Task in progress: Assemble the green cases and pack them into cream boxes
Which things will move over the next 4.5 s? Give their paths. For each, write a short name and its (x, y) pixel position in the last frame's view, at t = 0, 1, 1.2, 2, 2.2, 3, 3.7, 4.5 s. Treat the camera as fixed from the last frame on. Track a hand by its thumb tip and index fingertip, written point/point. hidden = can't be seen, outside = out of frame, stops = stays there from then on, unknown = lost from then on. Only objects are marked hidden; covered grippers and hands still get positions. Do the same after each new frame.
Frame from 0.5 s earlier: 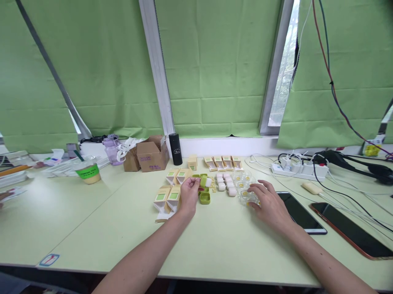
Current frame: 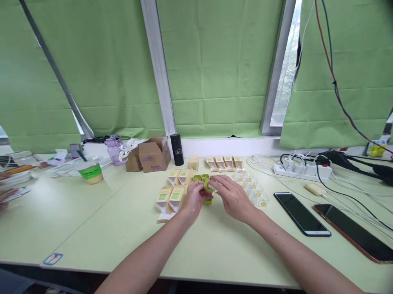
green hinged case: (208, 187) (221, 185) (221, 186) (216, 189) (215, 190) (214, 190) (214, 189) (215, 186)
right hand: (222, 190)/(207, 182) (226, 180)/(222, 183) (225, 181)/(222, 184) (216, 193)/(220, 183) (216, 193)/(219, 183) (220, 193)/(214, 185) (219, 192)/(215, 184) (222, 184)/(221, 182)

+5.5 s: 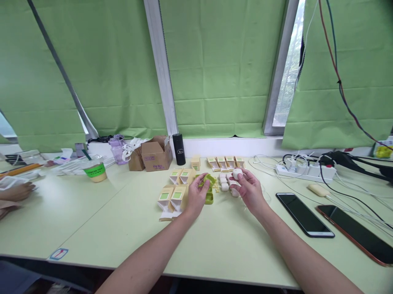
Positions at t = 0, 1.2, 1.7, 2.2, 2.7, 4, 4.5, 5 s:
green hinged case: (209, 180) (209, 180) (209, 180) (209, 180) (209, 180) (221, 187) stops
white rounded insert: (237, 174) (225, 193) (225, 193) (226, 193) (226, 193) hidden hidden hidden
small pale yellow clip: hidden hidden hidden hidden hidden (227, 192) (221, 189) (215, 186)
left hand: (210, 179)/(208, 173) (210, 180)/(207, 174) (210, 180)/(208, 174) (210, 180)/(208, 174) (210, 180)/(208, 174) (219, 185)/(221, 195) (217, 185)/(215, 180) (219, 188)/(221, 182)
right hand: (238, 174)/(237, 169) (230, 194)/(223, 192) (229, 194)/(226, 192) (238, 196)/(230, 177) (239, 196)/(229, 177) (223, 194)/(221, 181) stops

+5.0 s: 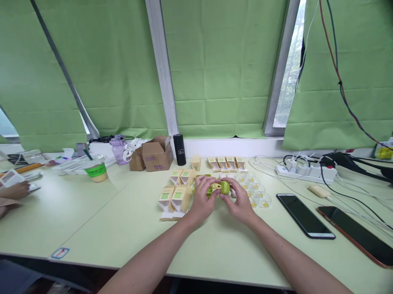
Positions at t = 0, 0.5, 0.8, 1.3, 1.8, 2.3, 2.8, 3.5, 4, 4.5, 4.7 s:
left hand: (220, 188)/(222, 183) (218, 188)/(219, 185) (217, 188)/(218, 189) (217, 189)/(218, 190) (217, 190)/(219, 191) (217, 191)/(218, 192) (219, 192)/(217, 184) (223, 192)/(221, 180) (222, 195)/(223, 183) stops
right hand: (222, 194)/(222, 182) (222, 194)/(222, 182) (221, 196)/(220, 182) (221, 197)/(220, 184) (221, 197)/(220, 185) (220, 197)/(219, 184) (225, 187)/(221, 176) (224, 191)/(222, 180) (227, 190)/(221, 186) (229, 189)/(223, 191) (229, 189)/(223, 191)

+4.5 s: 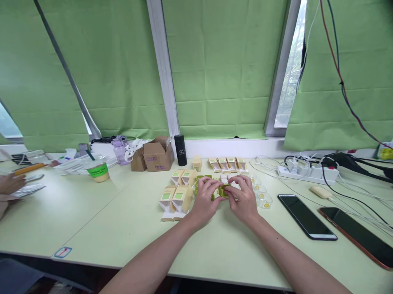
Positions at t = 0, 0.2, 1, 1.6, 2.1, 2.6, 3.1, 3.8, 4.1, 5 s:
green hinged case: (222, 191) (222, 191) (221, 190) (221, 189) (212, 182) (203, 177) (202, 176) (207, 177) (207, 176) (200, 195)
small pale yellow clip: hidden hidden hidden hidden (223, 190) (217, 190) (215, 191) hidden hidden hidden
left hand: (224, 196)/(225, 185) (225, 196)/(225, 185) (222, 195)/(223, 183) (222, 194)/(223, 182) (214, 186)/(212, 175) (206, 178)/(201, 171) (205, 178)/(201, 171) (204, 173)/(206, 180) (203, 177)/(206, 179) (194, 195)/(195, 202)
right hand: (230, 189)/(224, 191) (230, 189)/(224, 191) (229, 189)/(225, 192) (229, 189)/(224, 192) (229, 189)/(224, 191) (222, 189)/(218, 193) (218, 189)/(215, 192) (219, 205)/(216, 208) (219, 211)/(216, 214) (217, 210)/(218, 217)

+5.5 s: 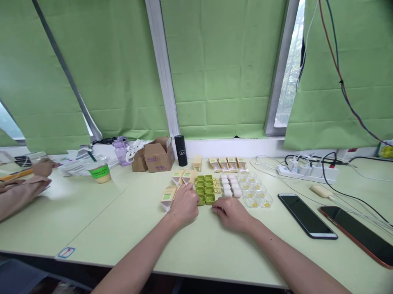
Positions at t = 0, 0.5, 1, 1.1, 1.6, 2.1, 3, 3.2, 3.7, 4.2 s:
cream cardboard box: (197, 165) (197, 165) (197, 165) (197, 165) (197, 164) (198, 164) (224, 182) (230, 206) (230, 208) (228, 205)
left hand: (194, 204)/(197, 210) (194, 204)/(196, 210) (195, 187)/(196, 191) (194, 182)/(196, 184) (201, 168)/(200, 163) (205, 166)/(202, 165) (222, 191)/(230, 186) (226, 216)/(234, 213) (228, 215)/(234, 196) (215, 203)/(222, 189)
right hand: (216, 209)/(214, 213) (217, 208)/(213, 209) (218, 209)/(215, 213) (218, 209)/(216, 214) (219, 213)/(216, 216) (218, 212)/(216, 214) (241, 181)/(238, 180) (241, 185)/(238, 182) (236, 189)/(231, 187) (237, 188)/(233, 190)

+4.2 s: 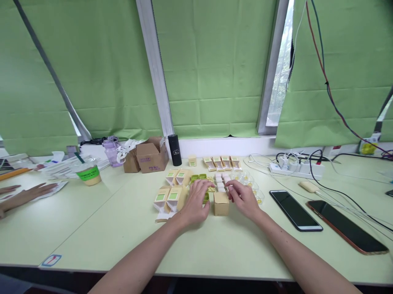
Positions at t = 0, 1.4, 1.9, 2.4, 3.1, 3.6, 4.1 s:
cream cardboard box: (221, 204) (221, 203) (215, 191) (216, 193) (215, 193) (214, 190) (214, 190)
left hand: (208, 203)/(216, 188) (223, 212)/(217, 198) (212, 199)/(210, 186) (210, 199)/(214, 190) (208, 201)/(213, 187) (208, 197)/(212, 189) (209, 198)/(212, 180)
right hand: (230, 187)/(226, 189) (232, 185)/(228, 187) (226, 193)/(225, 183) (219, 200)/(220, 182) (223, 195)/(221, 182) (232, 186)/(229, 176) (235, 193)/(223, 191)

